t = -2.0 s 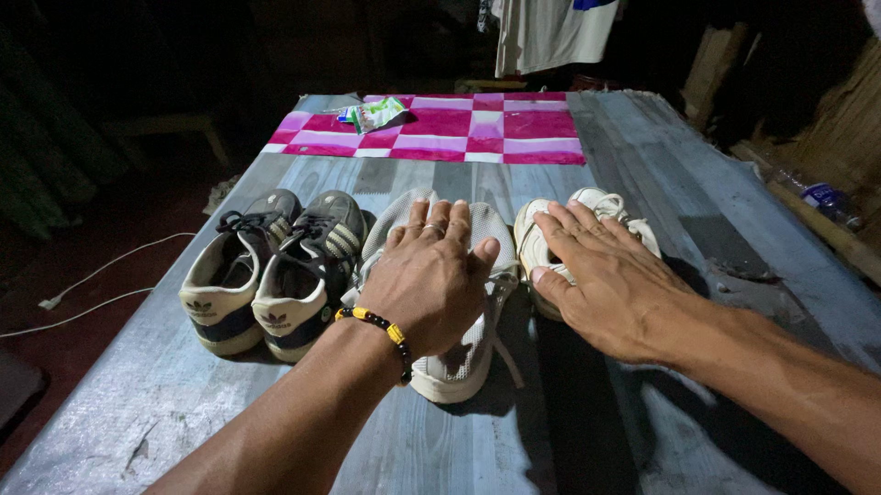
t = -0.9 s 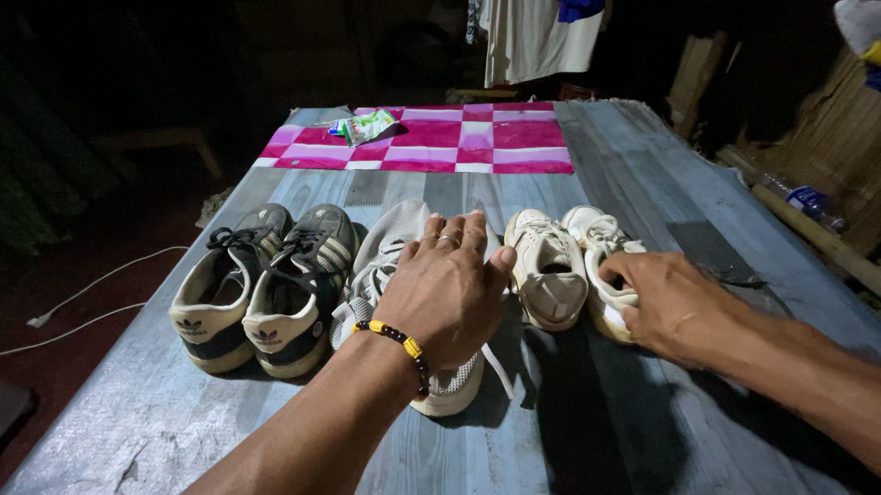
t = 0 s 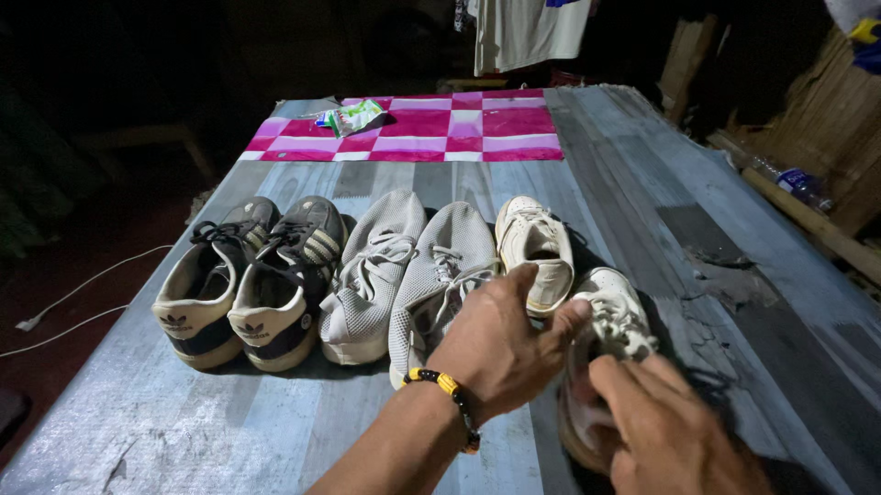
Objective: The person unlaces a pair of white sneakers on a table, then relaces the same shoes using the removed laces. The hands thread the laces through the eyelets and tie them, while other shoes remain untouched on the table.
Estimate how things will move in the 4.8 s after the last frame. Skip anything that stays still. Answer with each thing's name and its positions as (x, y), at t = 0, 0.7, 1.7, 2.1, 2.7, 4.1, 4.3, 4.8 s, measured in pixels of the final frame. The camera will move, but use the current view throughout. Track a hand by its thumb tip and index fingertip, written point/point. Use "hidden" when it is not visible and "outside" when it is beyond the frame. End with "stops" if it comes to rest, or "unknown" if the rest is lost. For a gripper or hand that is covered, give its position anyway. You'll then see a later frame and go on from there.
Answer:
white sneaker with red insole: (606, 351) (605, 376) (603, 376) (599, 377) (598, 376) (598, 373) (599, 376) (606, 376)
left hand: (586, 301)/(546, 289) (587, 376)/(559, 357) (594, 344)/(576, 329) (560, 361)/(541, 348) (559, 340)/(547, 309) (557, 281)/(544, 290) (556, 277)/(538, 289) (594, 380)/(594, 380)
right hand: (636, 443)/(607, 395) (598, 323)/(610, 307) (628, 327)/(632, 323) (625, 345)/(635, 348) (644, 367)/(649, 366) (675, 305)/(664, 300) (687, 306)/(682, 306) (682, 310)/(673, 304)

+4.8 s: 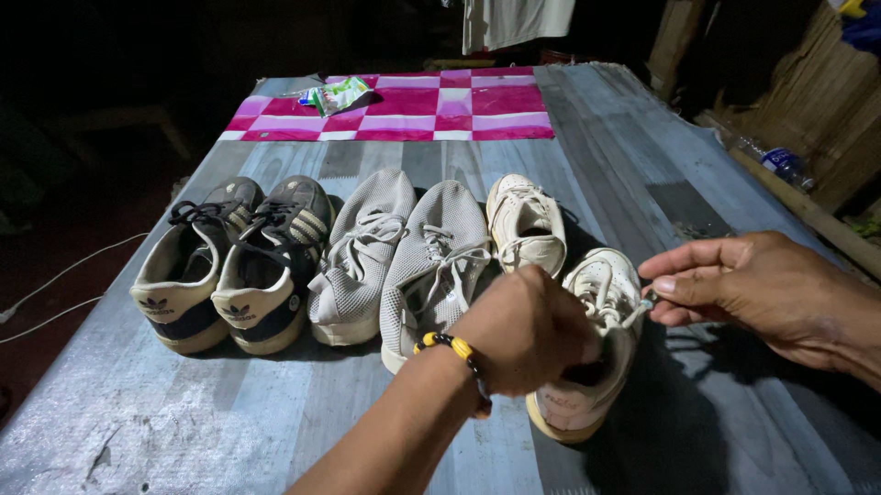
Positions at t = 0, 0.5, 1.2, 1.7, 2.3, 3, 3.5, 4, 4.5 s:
white sneaker with red insole: (592, 346) (592, 347) (603, 344) (605, 352) (608, 347) stops
left hand: (581, 351)/(580, 351) (572, 366)/(575, 364) (522, 259)/(514, 267) (598, 342)/(564, 322) (579, 326)/(570, 316) (581, 320)/(566, 316) (587, 326)/(570, 308) (572, 309)/(577, 304) (569, 313)/(574, 312)
right hand: (667, 280)/(658, 275) (645, 298)/(640, 284) (641, 294)/(647, 284) (592, 346)/(613, 313) (626, 317)/(631, 319) (607, 311)/(600, 301) (645, 261)/(632, 273) (618, 322)/(634, 303) (631, 308)/(640, 304)

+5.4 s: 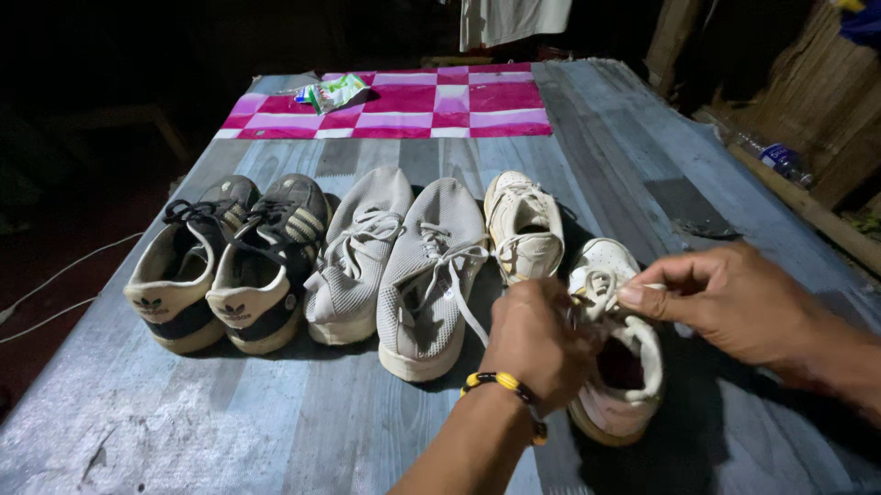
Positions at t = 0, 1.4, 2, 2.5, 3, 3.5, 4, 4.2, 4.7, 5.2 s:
white sneaker with red insole: (615, 344) (633, 292) (656, 231) (661, 219) stops
white sneaker: (524, 227) (528, 229) (571, 216) (581, 216) stops
grey knit sneaker: (432, 279) (432, 279) (432, 279) (440, 263) (450, 289) (541, 331) (547, 334) (546, 325) (534, 320) (548, 330)
left hand: (602, 334)/(570, 321) (504, 242)/(504, 225) (589, 251)/(571, 238) (497, 238)/(500, 207) (464, 243)/(455, 240) (527, 267)/(529, 278) (536, 253)/(534, 257) (479, 210)/(490, 214) (400, 185)/(406, 199) (535, 272)/(533, 268)
right hand: (627, 297)/(632, 301) (666, 281)/(667, 250) (681, 222)/(678, 196) (689, 216)/(687, 162) (557, 258)/(554, 224) (541, 287)/(549, 284) (551, 271)/(556, 283) (554, 271)/(558, 282) (552, 271)/(553, 282) (554, 268)/(557, 289)

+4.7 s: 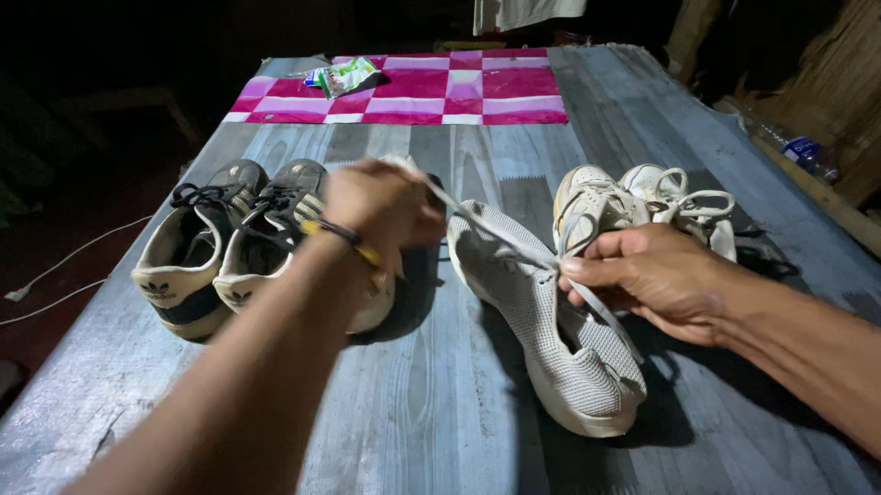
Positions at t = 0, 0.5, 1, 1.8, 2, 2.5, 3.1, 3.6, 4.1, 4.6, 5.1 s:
grey knit sneaker: (546, 316) (560, 327) (561, 327) (558, 321) (560, 325) (563, 336) (559, 333) stops
left hand: (413, 174)/(418, 189) (548, 267)/(547, 263) (535, 255)/(535, 265) (523, 255)/(526, 266) (523, 252)/(525, 265) (553, 242)/(548, 240) (548, 275)/(539, 268) (549, 277)/(523, 287) (523, 270)/(515, 286) (525, 269)/(507, 277) (528, 261)/(530, 268)
right hand: (566, 266)/(566, 277) (568, 263)/(570, 284) (568, 264)/(563, 275) (713, 49)/(695, 84) (696, 82)/(655, 107) (599, 282)/(571, 271) (547, 266)/(569, 287) (549, 270)/(560, 288) (539, 273)/(549, 285) (557, 259)/(557, 270) (554, 259)/(561, 250)

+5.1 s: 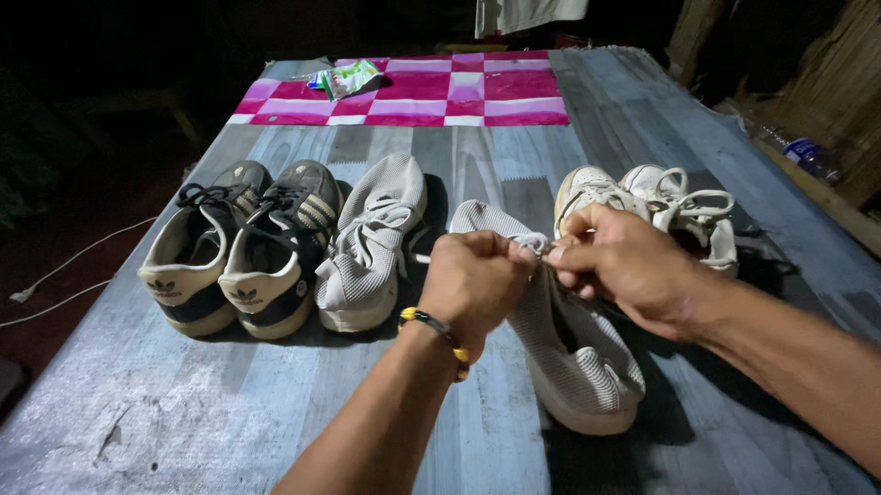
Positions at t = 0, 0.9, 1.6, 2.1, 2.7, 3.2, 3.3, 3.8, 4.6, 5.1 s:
grey knit sneaker: (559, 323) (562, 329) (549, 319) (547, 322) (558, 327) (558, 328) (553, 328) (534, 324) stops
left hand: (528, 257)/(529, 264) (535, 213)/(518, 248) (406, 155)/(404, 184) (305, 232)/(298, 253) (591, 305)/(523, 285) (540, 300)/(505, 287) (527, 294)/(495, 283) (468, 290)/(468, 317) (481, 289)/(486, 311) (473, 292)/(484, 309)
right hand: (553, 256)/(560, 246) (589, 237)/(585, 235) (720, 112)/(704, 141) (681, 214)/(693, 207) (597, 317)/(584, 312) (589, 309)/(581, 311) (576, 309)/(585, 319) (585, 291)/(587, 309) (512, 269)/(509, 261) (559, 264)/(540, 224)

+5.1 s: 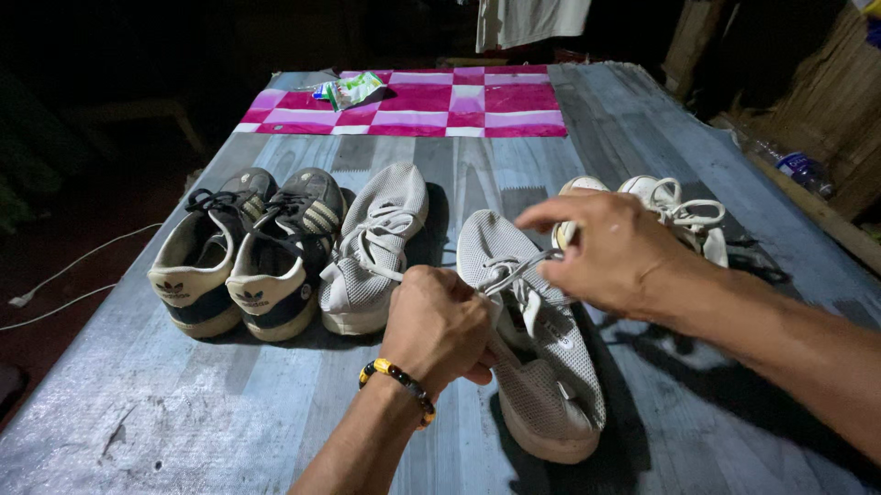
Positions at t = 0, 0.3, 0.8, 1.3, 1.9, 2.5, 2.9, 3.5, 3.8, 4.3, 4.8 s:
left hand: (475, 299)/(486, 315) (490, 297)/(489, 322) (472, 301)/(485, 317) (479, 300)/(484, 320) (476, 299)/(483, 316) (477, 297)/(482, 315) (488, 300)/(474, 302) (470, 240)/(471, 239) (504, 272)/(492, 252) (532, 261)/(534, 261) (546, 290)/(533, 246)
right hand: (559, 273)/(542, 233) (506, 300)/(503, 274) (568, 246)/(573, 230) (500, 279)/(501, 268) (627, 187)/(631, 187) (583, 242)/(608, 252) (527, 311)/(556, 321) (550, 287)/(556, 299) (549, 295)/(552, 302) (573, 291)/(564, 296) (573, 292)/(558, 294)

